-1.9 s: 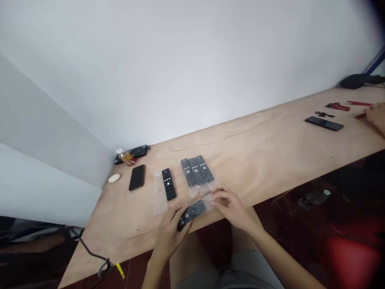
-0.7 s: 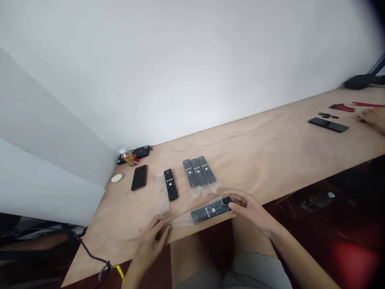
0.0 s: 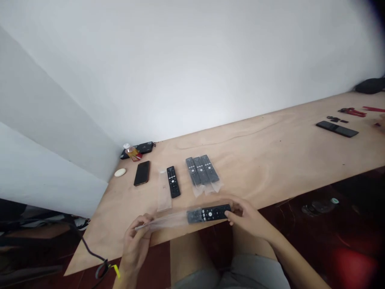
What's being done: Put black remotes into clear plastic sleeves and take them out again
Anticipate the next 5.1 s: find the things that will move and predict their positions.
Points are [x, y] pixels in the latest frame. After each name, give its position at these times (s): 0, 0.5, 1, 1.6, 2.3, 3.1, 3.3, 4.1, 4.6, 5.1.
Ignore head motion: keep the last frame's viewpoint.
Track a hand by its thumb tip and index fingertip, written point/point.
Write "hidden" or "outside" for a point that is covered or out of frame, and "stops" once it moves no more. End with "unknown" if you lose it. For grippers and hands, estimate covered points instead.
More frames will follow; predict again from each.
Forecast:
black remote control: [209, 214] [206, 206] [184, 185] [180, 179] stops
black remote control: [193, 172] [193, 172] [193, 172] [192, 172] [200, 206] [194, 203] [194, 203] [201, 205] [216, 204] [195, 181]
clear plastic sleeve: [168, 221] [143, 240] [155, 193] [150, 195] stops
clear plastic sleeve: [195, 177] [195, 177] [195, 177] [193, 176] [205, 206] [201, 200] [201, 200] [203, 204] [173, 219] [176, 226]
left hand: [152, 222]/[149, 224] [129, 219]/[123, 212] [162, 170]/[154, 164] [174, 189]/[175, 184] [198, 213]/[199, 202] [190, 209]/[190, 199] [191, 208]/[190, 199] [193, 213]/[192, 204] [161, 230]/[161, 227] [165, 233]/[165, 227]
right hand: [225, 211]/[219, 200] [221, 214]/[213, 201] [187, 196]/[189, 193] [194, 190]/[195, 184] [220, 208]/[212, 202] [222, 188]/[218, 191] [219, 191]/[216, 195] [217, 199]/[219, 202] [232, 200]/[231, 199] [202, 186]/[200, 185]

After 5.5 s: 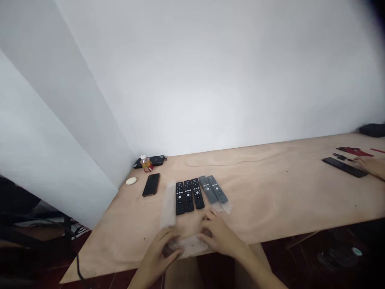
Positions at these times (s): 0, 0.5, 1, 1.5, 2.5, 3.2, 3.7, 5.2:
black remote control: [208, 189] [208, 189] [209, 192] [225, 234] [196, 233] [225, 223] [217, 200] [206, 189]
clear plastic sleeve: [188, 245] [186, 229] [168, 203] [169, 202] [169, 202] [169, 202] [169, 202] hidden
clear plastic sleeve: [210, 194] [210, 194] [211, 196] [228, 235] [203, 229] [200, 233] [202, 235] [168, 202]
left hand: [180, 249]/[181, 238] [177, 225]/[171, 210] [172, 197]/[167, 186] [198, 236]/[201, 216] [192, 241]/[194, 224] [192, 243]/[194, 230] [190, 245]/[193, 234] [170, 196]/[164, 187]
right hand: [200, 233]/[202, 233] [206, 232]/[209, 237] [214, 210]/[210, 205] [245, 247]/[238, 238] [213, 223]/[211, 226] [243, 217]/[240, 215] [225, 206]/[226, 206] [223, 196]/[220, 189]

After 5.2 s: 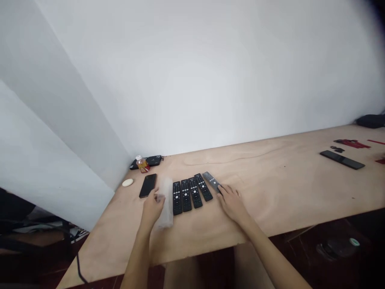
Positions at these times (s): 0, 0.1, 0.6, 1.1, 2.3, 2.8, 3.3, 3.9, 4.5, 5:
black remote control: [214, 183] [219, 190] [217, 228] [198, 229] [198, 232] [199, 232] [244, 219] [216, 186] [210, 185] [210, 185]
clear plastic sleeve: [217, 186] [221, 193] [220, 228] [204, 226] [201, 230] [200, 231] [206, 229] [208, 235] stops
left hand: [167, 197]/[161, 188] [167, 198]/[162, 189] [203, 244]/[205, 222] [195, 238]/[196, 223] [195, 241]/[196, 225] [195, 240]/[195, 229] [196, 241]/[195, 229] [195, 238]/[195, 236] [192, 231]/[191, 236] [190, 229]/[190, 228]
right hand: [221, 195]/[217, 188] [225, 200]/[222, 194] [230, 238]/[223, 227] [224, 222]/[223, 223] [215, 225]/[212, 224] [215, 226]/[215, 230] [261, 213]/[258, 208] [221, 193]/[218, 187] [223, 228]/[224, 231] [232, 227]/[233, 230]

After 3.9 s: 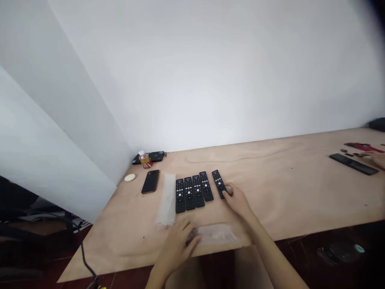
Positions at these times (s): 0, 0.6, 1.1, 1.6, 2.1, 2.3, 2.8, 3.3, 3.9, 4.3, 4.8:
black remote control: [180, 195] [180, 195] [180, 195] [180, 195] [180, 195] [180, 195] [184, 219] [209, 224] [207, 226] [209, 222] [209, 223]
clear plastic sleeve: [214, 235] [213, 238] [215, 236] [174, 208] [168, 200] stops
left hand: [198, 237]/[198, 235] [196, 229]/[194, 234] [193, 228]/[193, 226] [176, 199]/[164, 185] [170, 190]/[165, 182] [171, 202]/[170, 193] [171, 207]/[174, 200] [199, 237]/[202, 226] [196, 231]/[196, 222] [197, 224]/[200, 213] [188, 227]/[189, 214]
right hand: [225, 192]/[222, 185] [227, 229]/[228, 231] [237, 228]/[237, 231] [209, 228]/[209, 230] [207, 228]/[204, 231] [192, 221]/[185, 211] [188, 246]/[187, 233] [228, 226]/[221, 221] [224, 216]/[217, 214] [222, 225]/[217, 211] [223, 227]/[216, 215]

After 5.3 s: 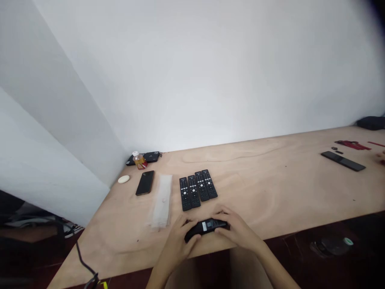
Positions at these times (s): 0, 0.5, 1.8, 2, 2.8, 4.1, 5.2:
black remote control: [206, 226] [209, 222] [218, 224] [217, 224] [223, 223] [216, 225] [184, 235]
clear plastic sleeve: [161, 201] [163, 201] [184, 205] [185, 205] [183, 209] [176, 218] [183, 236]
left hand: [199, 234]/[201, 224] [157, 225]/[161, 220] [199, 230]/[202, 226] [198, 229]/[205, 225] [196, 230]/[194, 220] [200, 235]/[207, 225] [210, 232]/[216, 209]
right hand: [216, 232]/[209, 220] [217, 219]/[213, 221] [223, 232]/[219, 221] [222, 233]/[219, 222] [232, 232]/[226, 217] [225, 233]/[219, 219] [214, 221]/[211, 207]

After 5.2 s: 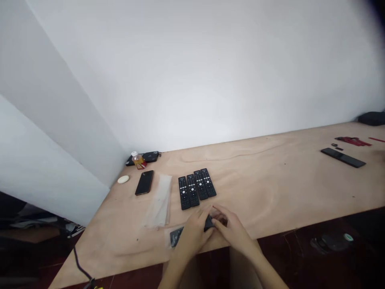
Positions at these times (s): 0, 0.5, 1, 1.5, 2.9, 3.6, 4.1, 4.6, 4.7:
black remote control: [183, 234] [206, 226] [204, 229] [188, 241] [178, 195] stops
black remote control: [184, 193] [184, 193] [184, 193] [184, 193] [205, 218] [206, 220] [206, 222] [208, 223] [213, 224]
clear plastic sleeve: [182, 234] [213, 225] [213, 227] [191, 247] [178, 199] stops
left hand: [209, 229]/[215, 207] [207, 234]/[211, 216] [207, 235]/[210, 223] [185, 235]/[192, 225] [193, 227]/[198, 220] [198, 222]/[199, 217] [192, 231]/[194, 218] [189, 227]/[192, 215] [162, 226]/[170, 213]
right hand: [213, 219]/[210, 205] [226, 218]/[223, 204] [236, 215]/[232, 206] [201, 255]/[190, 245] [223, 220]/[222, 225] [220, 224]/[214, 211] [221, 226]/[214, 213] [220, 222]/[215, 215] [222, 216]/[217, 214]

